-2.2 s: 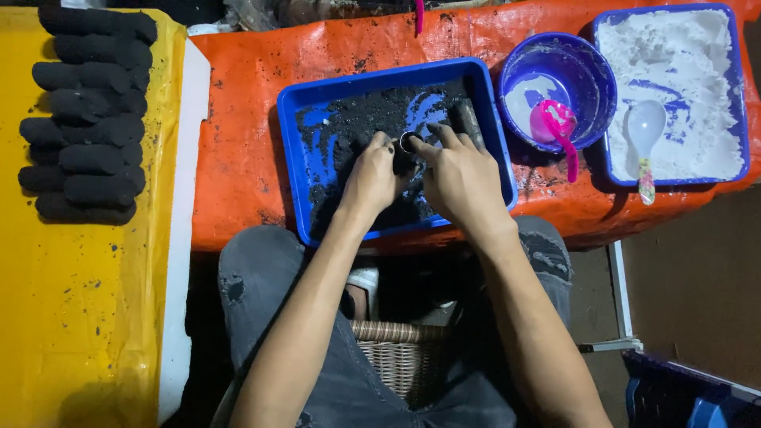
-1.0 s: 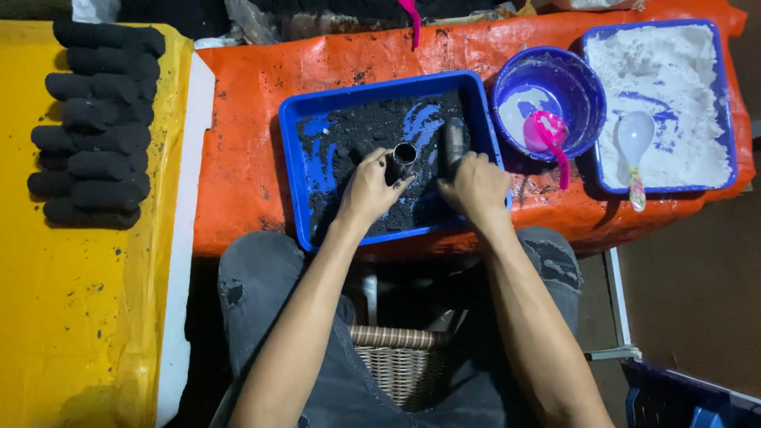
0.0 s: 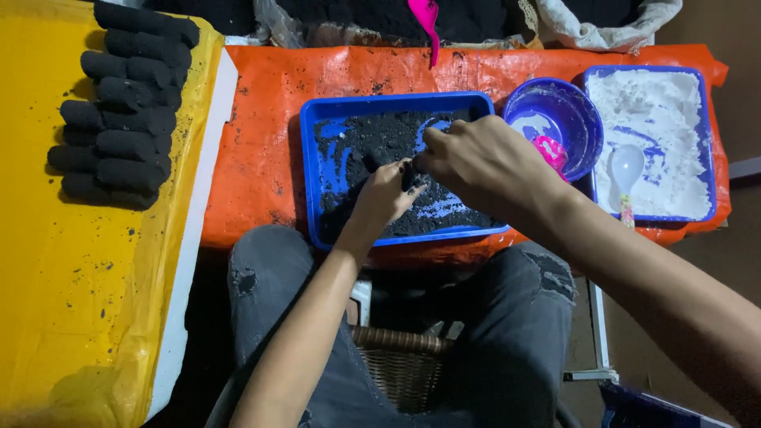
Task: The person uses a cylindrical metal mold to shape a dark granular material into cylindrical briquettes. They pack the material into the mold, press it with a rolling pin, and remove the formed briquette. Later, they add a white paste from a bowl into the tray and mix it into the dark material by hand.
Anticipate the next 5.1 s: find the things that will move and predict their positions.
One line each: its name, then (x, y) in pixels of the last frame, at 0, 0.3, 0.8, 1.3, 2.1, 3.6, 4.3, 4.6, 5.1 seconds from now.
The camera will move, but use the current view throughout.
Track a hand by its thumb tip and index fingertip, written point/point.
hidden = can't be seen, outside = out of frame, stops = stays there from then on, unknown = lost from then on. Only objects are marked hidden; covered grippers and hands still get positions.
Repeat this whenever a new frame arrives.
dark rolling pin plunger: (426, 160) (433, 156) (430, 161) (424, 160) hidden (490, 194) (440, 225) (439, 244) (443, 248)
left hand: (419, 188)/(419, 169) (422, 190)/(418, 173) (427, 185)/(418, 175) (423, 185)/(417, 180) (422, 184)/(414, 180) (413, 172)/(400, 169) (395, 143)/(385, 133) (417, 145)/(405, 144) (407, 142)/(412, 150)
right hand: (456, 165)/(448, 169) (452, 157)/(452, 143) (432, 159)/(444, 139) (437, 159)/(441, 141) (443, 159)/(455, 152) (495, 203)/(511, 217) (427, 239)/(437, 235) (422, 258)/(438, 253) (424, 266)/(438, 257)

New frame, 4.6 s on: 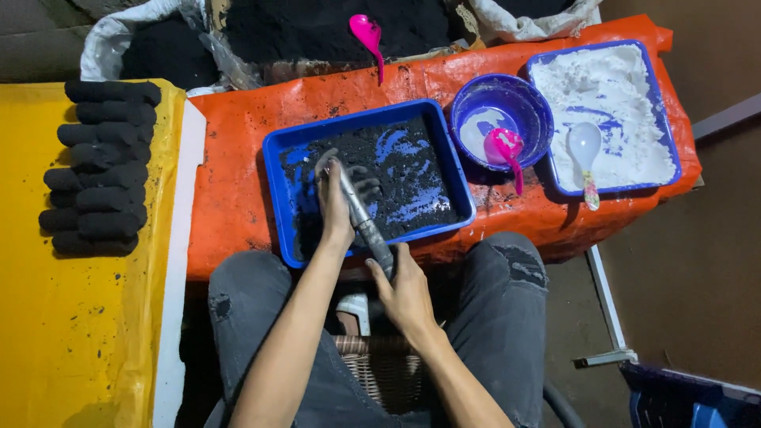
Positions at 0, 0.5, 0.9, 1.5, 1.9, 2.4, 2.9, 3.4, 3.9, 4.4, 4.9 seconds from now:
cylindrical metal mold tube: (350, 194) (356, 198) (378, 203) (378, 204) (377, 204) (377, 206) (377, 208) (372, 207) (380, 206) (400, 212) (402, 213)
dark rolling pin plunger: (376, 244) (380, 247) (393, 254) (393, 253) (390, 251) (394, 254) (392, 252) (385, 247) (395, 246) (407, 255) (407, 251)
left hand: (340, 158)/(339, 159) (342, 156)/(353, 163) (392, 176)/(385, 185) (392, 182)/(385, 192) (390, 181)/(382, 190) (392, 184)/(385, 193) (391, 187)/(384, 193) (387, 186)/(380, 194) (394, 186)/(389, 196) (419, 194)/(412, 200) (425, 197)/(417, 205)
right hand: (368, 260)/(386, 254) (370, 267)/(386, 257) (383, 268)/(398, 274) (388, 262)/(392, 284) (392, 262)/(383, 281) (387, 258)/(391, 281) (385, 252)/(388, 277) (384, 247)/(379, 267) (377, 242)/(384, 262) (387, 262)/(394, 263) (384, 252)/(399, 242)

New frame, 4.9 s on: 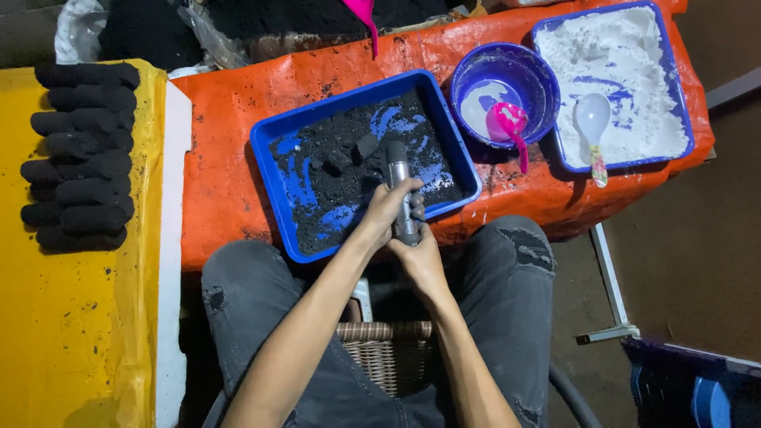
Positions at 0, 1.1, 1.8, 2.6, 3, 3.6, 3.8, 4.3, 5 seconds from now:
cylindrical metal mold tube: (402, 199) (384, 197) (385, 200) (293, 156) (332, 167) (362, 179) (353, 185) (353, 185) (362, 185)
dark rolling pin plunger: (408, 238) (367, 252) (366, 254) (303, 211) (329, 220) (333, 223) stops
short black briquette piece: (396, 151) (403, 147) (414, 144) hidden hidden hidden hidden hidden hidden
dark granular mixture: (350, 177) (350, 177) (350, 177) (350, 177) (350, 177) (350, 177) (357, 157) (343, 153) (342, 140)
left hand: (426, 181)/(417, 189) (405, 190)/(393, 198) (406, 196)/(396, 202) (309, 134)/(301, 149) (353, 164)/(333, 160) (365, 197)/(356, 167) (336, 168)/(332, 137) (339, 173)/(339, 147) (334, 155)/(331, 131)
right hand: (384, 239)/(399, 228) (408, 154)/(405, 163) (415, 132)/(415, 144) (381, 155)/(367, 127) (376, 150)/(384, 132) (389, 172)/(387, 134) (388, 158)/(376, 129) (359, 162)/(347, 147) (383, 191)/(358, 162)

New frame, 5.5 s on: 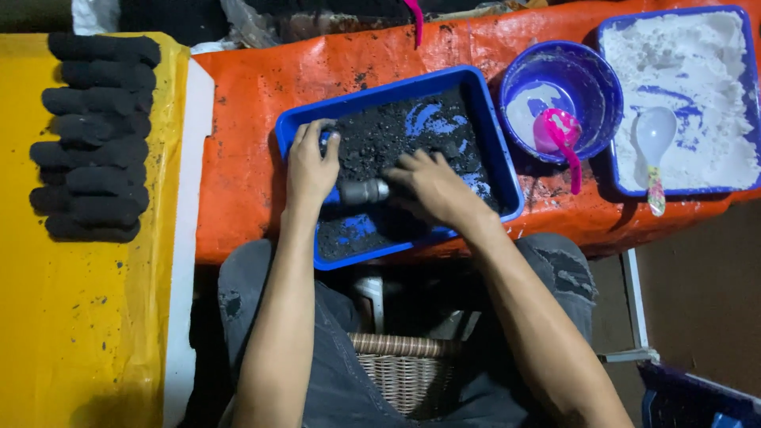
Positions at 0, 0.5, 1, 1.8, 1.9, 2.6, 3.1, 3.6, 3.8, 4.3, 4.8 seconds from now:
cylindrical metal mold tube: (398, 188) (445, 146) (470, 129) (458, 112) (448, 110) (421, 97) stops
dark rolling pin plunger: (359, 193) (411, 130) (442, 99) (420, 93) (407, 97) (373, 106) stops
dark granular mixture: (376, 150) (422, 181) (448, 176) (426, 141) (423, 140) (406, 165) (389, 184) (369, 188) (369, 186) (359, 163) (382, 180)
left hand: (335, 135)/(332, 123) (397, 142)/(371, 106) (458, 141)/(455, 103) (471, 182)/(476, 160) (461, 195)/(463, 172) (371, 156)/(347, 131) (370, 148)/(365, 124) (350, 136)/(357, 125) (348, 138)/(355, 126) (352, 152)/(349, 134) (350, 157)/(349, 140)
right hand: (401, 207)/(385, 180) (431, 160)/(432, 133) (451, 137)/(459, 111) (444, 123)/(447, 89) (431, 128)/(434, 94) (424, 146)/(448, 124) (373, 157)/(375, 125) (363, 192)/(370, 189) (361, 182)/(371, 180) (363, 148)/(373, 147) (379, 194)/(383, 170)

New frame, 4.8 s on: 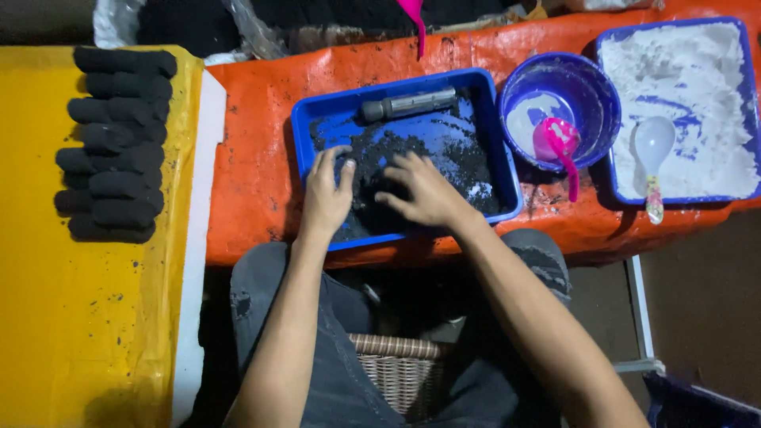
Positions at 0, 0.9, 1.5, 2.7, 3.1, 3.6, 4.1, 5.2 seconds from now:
dark granular mixture: (376, 185) (420, 179) (410, 176) (401, 171) (385, 170) (389, 181) stops
left hand: (351, 163)/(349, 148) (405, 180)/(405, 168) (381, 203)/(351, 198) (389, 183)/(380, 184) (377, 183)/(379, 178) (371, 168)/(371, 161) (371, 165)/(371, 159) (366, 163)/(366, 157)
right hand: (378, 198)/(383, 175) (439, 116)/(442, 120) (446, 125)/(445, 126) (399, 217)/(424, 180) (382, 188)/(392, 179) (393, 153)/(405, 146) (399, 168)/(394, 148) (399, 159)/(416, 171)

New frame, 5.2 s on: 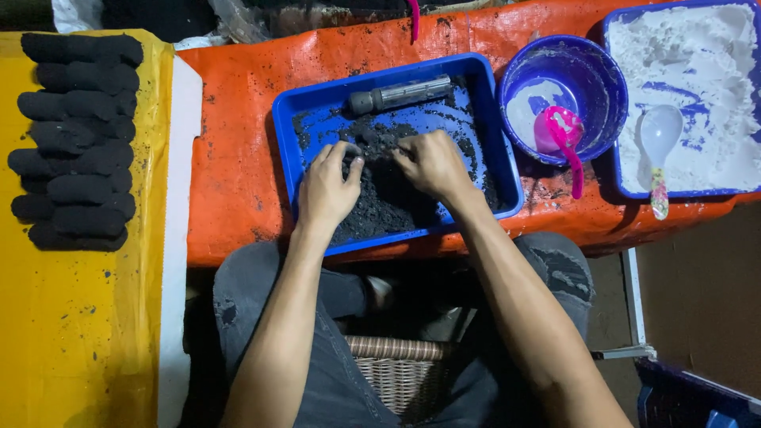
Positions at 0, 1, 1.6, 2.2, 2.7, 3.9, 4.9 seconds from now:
dark granular mixture: (380, 184) (362, 185) (372, 186) (357, 197) (355, 186) (371, 175) (387, 170)
left hand: (358, 162)/(358, 155) (335, 148)/(333, 138) (341, 153)/(336, 136) (340, 150)/(336, 135) (335, 156)/(333, 141) (336, 134)/(346, 158) (365, 140)/(372, 166)
right hand: (394, 157)/(412, 170) (357, 157)/(363, 162) (384, 171)/(405, 111) (336, 191)/(352, 193) (344, 154)/(350, 155) (375, 148)/(373, 130) (415, 139)/(421, 124)

